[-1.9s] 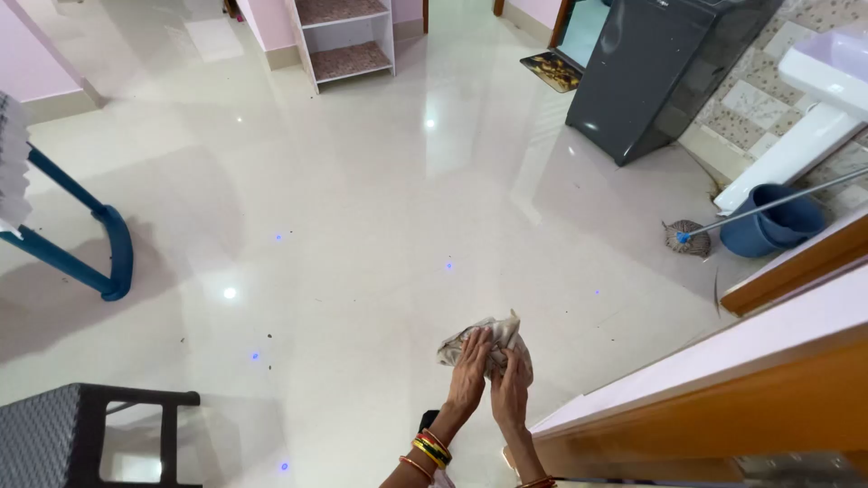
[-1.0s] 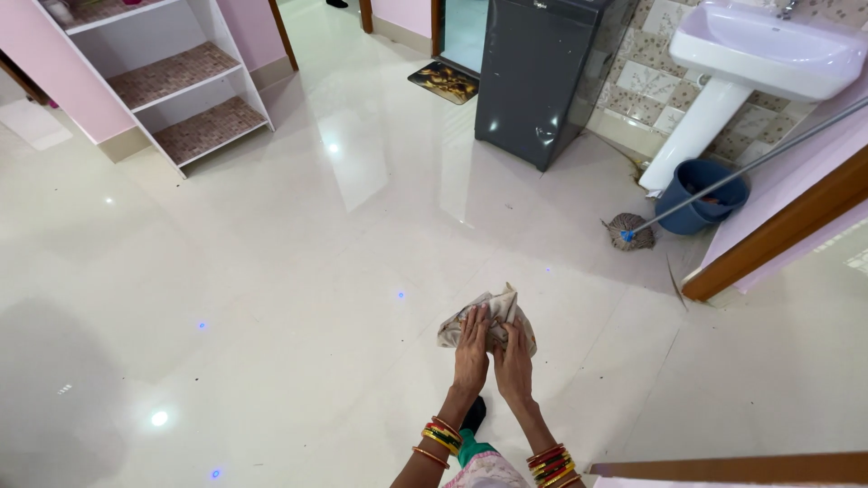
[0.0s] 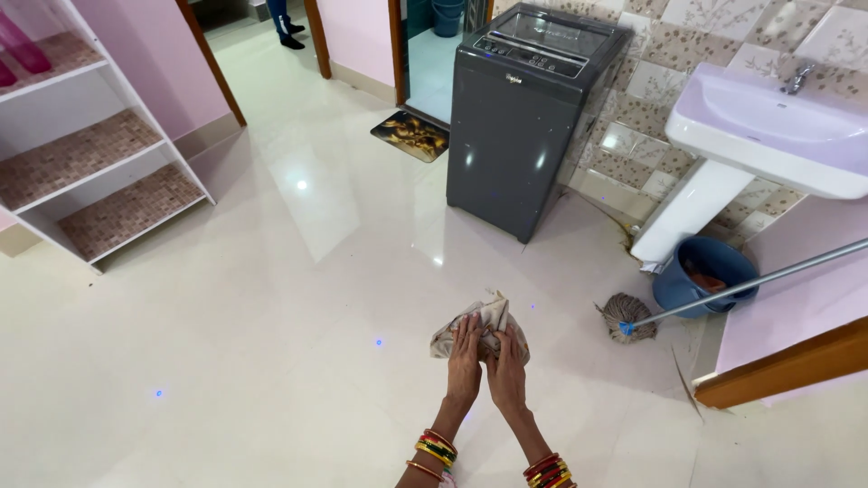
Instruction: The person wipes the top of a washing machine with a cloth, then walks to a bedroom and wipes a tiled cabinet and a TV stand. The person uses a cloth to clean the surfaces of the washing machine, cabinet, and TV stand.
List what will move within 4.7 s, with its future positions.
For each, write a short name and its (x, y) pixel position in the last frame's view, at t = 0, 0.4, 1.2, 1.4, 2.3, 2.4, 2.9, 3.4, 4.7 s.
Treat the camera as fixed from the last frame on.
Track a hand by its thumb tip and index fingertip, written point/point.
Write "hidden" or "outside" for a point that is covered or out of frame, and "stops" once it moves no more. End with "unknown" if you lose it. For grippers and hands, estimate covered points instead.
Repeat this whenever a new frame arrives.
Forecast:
beige patterned cloth: (483, 331) (485, 243) (524, 127) (531, 113) (557, 64) (553, 61) (519, 53) (481, 35) (518, 32)
left hand: (476, 348)/(482, 324) (481, 259)/(484, 241) (519, 141)/(523, 125) (530, 127)/(531, 113) (551, 75)/(557, 59) (547, 73)/(553, 57) (515, 60)/(515, 46) (472, 44)/(475, 30) (514, 39)/(513, 26)
right hand: (489, 353)/(496, 330) (489, 265)/(496, 246) (526, 143)/(532, 129) (535, 129)/(541, 115) (555, 74)/(566, 61) (550, 72)/(560, 58) (516, 63)/(522, 49) (477, 43)/(481, 31) (516, 33)/(518, 23)

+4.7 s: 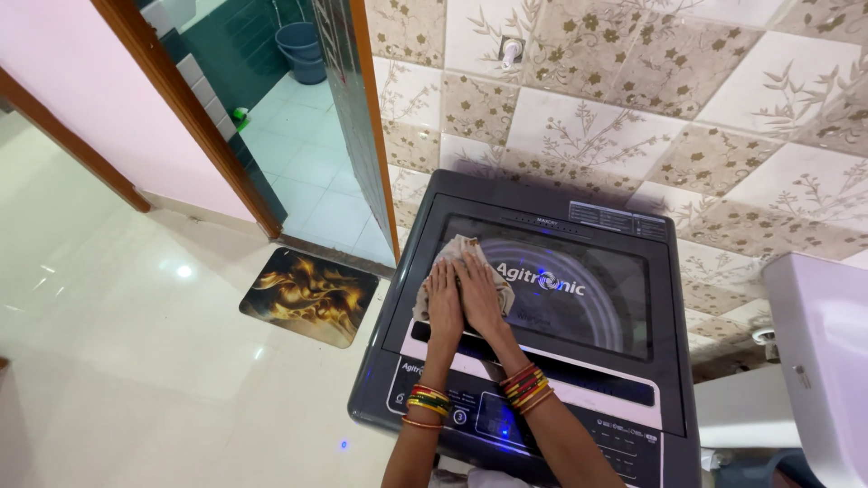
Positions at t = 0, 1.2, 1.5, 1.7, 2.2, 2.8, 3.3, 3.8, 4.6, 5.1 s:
beige patterned cloth: (462, 278) (641, 324) (629, 352) (592, 356) (449, 339) (391, 370) (508, 408) (616, 445) (649, 373) (638, 300)
left hand: (455, 289)/(446, 261) (643, 349)/(652, 326) (628, 389)/(640, 369) (589, 393)/(602, 370) (439, 358)/(445, 336) (389, 407)/(392, 378) (509, 448)/(515, 424) outside/(623, 458) (656, 414)/(668, 383) (658, 325)/(655, 298)
right hand: (459, 285)/(457, 259) (657, 346)/(660, 323) (643, 392)/(647, 367) (603, 394)/(608, 369) (447, 361)/(452, 337) (394, 414)/(398, 382) (516, 461)/(524, 430) outside/(639, 473) (679, 414)/(680, 386) (671, 322)/(665, 299)

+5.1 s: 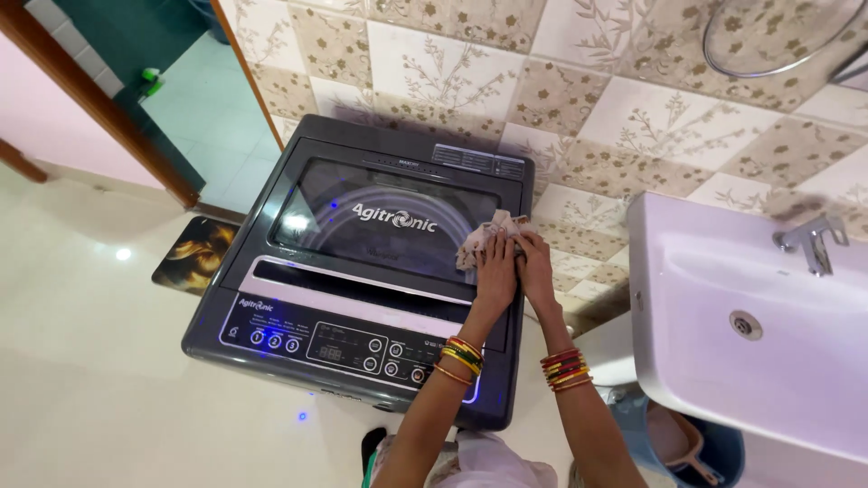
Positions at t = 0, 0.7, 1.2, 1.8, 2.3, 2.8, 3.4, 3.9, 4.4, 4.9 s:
beige patterned cloth: (494, 239) (497, 275) (468, 358) (380, 373) (304, 368) (210, 341) (231, 291) (281, 239) (290, 193) (271, 228)
left hand: (512, 262)/(509, 236) (512, 304)/(510, 280) (480, 397)/(481, 371) (376, 406)/(366, 379) (308, 395)/(278, 375) (209, 368)/(180, 341) (218, 305)/(222, 285) (266, 245)/(272, 232) (285, 196)/(297, 184) (273, 236)/(279, 216)
right hand: (522, 257)/(516, 236) (523, 304)/(518, 281) (488, 406)/(485, 377) (388, 409)/(373, 379) (308, 396)/(285, 376) (208, 371)/(186, 345) (198, 304)/(189, 287) (252, 238)/(245, 222) (271, 191)/(270, 178) (242, 227)/(241, 206)

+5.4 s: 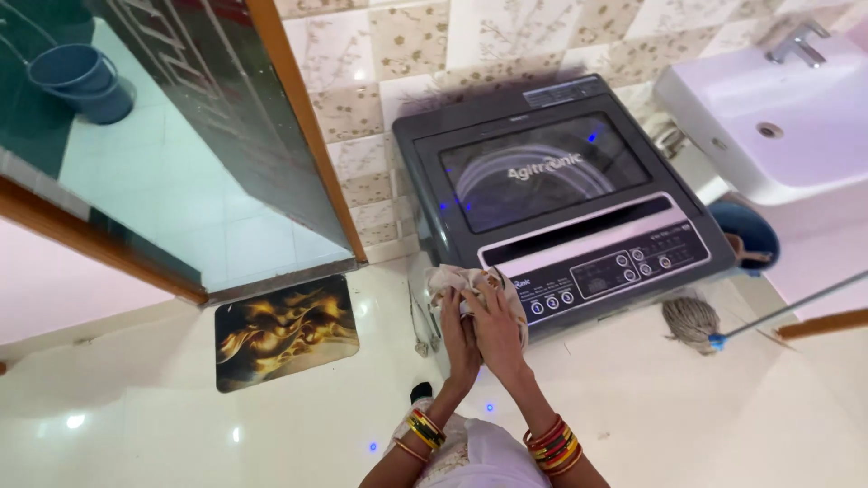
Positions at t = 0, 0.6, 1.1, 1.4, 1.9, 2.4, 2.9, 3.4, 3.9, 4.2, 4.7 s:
beige patterned cloth: (473, 297) (543, 300) (608, 282) (643, 271) (687, 245) (677, 226) (664, 211) (655, 208) (621, 157) (614, 137) (587, 107)
left hand: (466, 315)/(459, 290) (546, 331)/(558, 303) (611, 314)/(625, 288) (647, 303)/(660, 274) (695, 273)/(703, 243) (702, 240)/(705, 214) (694, 212)/(688, 187) (681, 203)/(671, 179) (644, 155)/(628, 136) (629, 135)/(613, 118) (597, 106)/(580, 94)
right hand: (474, 319)/(466, 291) (557, 340)/(567, 309) (615, 318)/(640, 292) (654, 304)/(678, 275) (715, 273)/(722, 242) (705, 245)/(702, 221) (676, 223)/(672, 200) (662, 208)/(659, 187) (636, 155)/(631, 137) (628, 128)/(623, 110) (604, 91)/(597, 75)

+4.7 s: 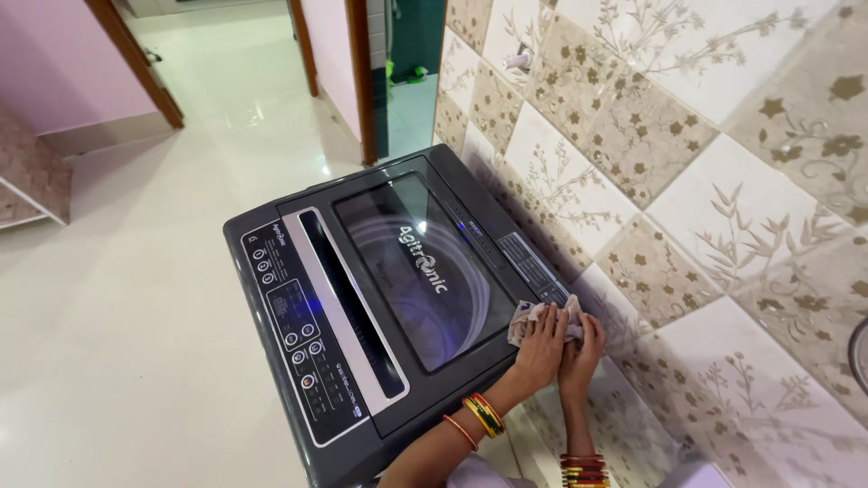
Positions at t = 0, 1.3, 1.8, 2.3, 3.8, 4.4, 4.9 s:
beige patterned cloth: (547, 323) (457, 374) (387, 411) (343, 428) outside outside hidden
left hand: (563, 344)/(561, 310) (429, 410)/(436, 363) (351, 466)/(357, 408) (312, 475)/(308, 422) outside outside unknown
right hand: (574, 337)/(583, 314) (457, 392)/(450, 368) (384, 439)/(372, 413) (337, 454)/(320, 429) outside outside unknown

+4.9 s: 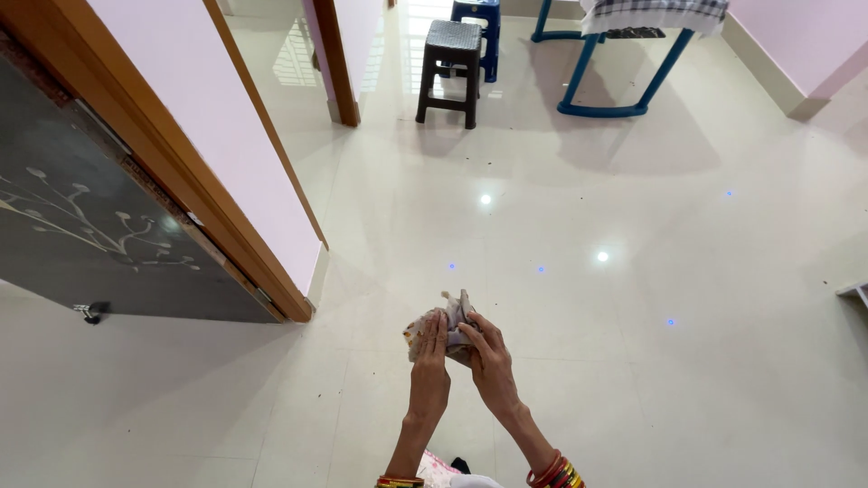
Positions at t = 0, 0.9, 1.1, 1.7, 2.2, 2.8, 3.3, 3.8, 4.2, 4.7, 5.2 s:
beige patterned cloth: (442, 329) (379, 164) (368, 135) (346, 67) (310, 19) outside outside outside outside outside outside
left hand: (432, 354)/(442, 315) (372, 182)/(369, 152) (362, 154)/(358, 125) (343, 80)/(337, 56) (308, 29)/(301, 7) (244, 6)/outside outside outside outside outside outside
right hand: (471, 346)/(461, 325) (395, 174)/(403, 155) (385, 144)/(391, 124) (362, 75)/(366, 59) (325, 27)/(327, 13) outside outside outside outside outside outside

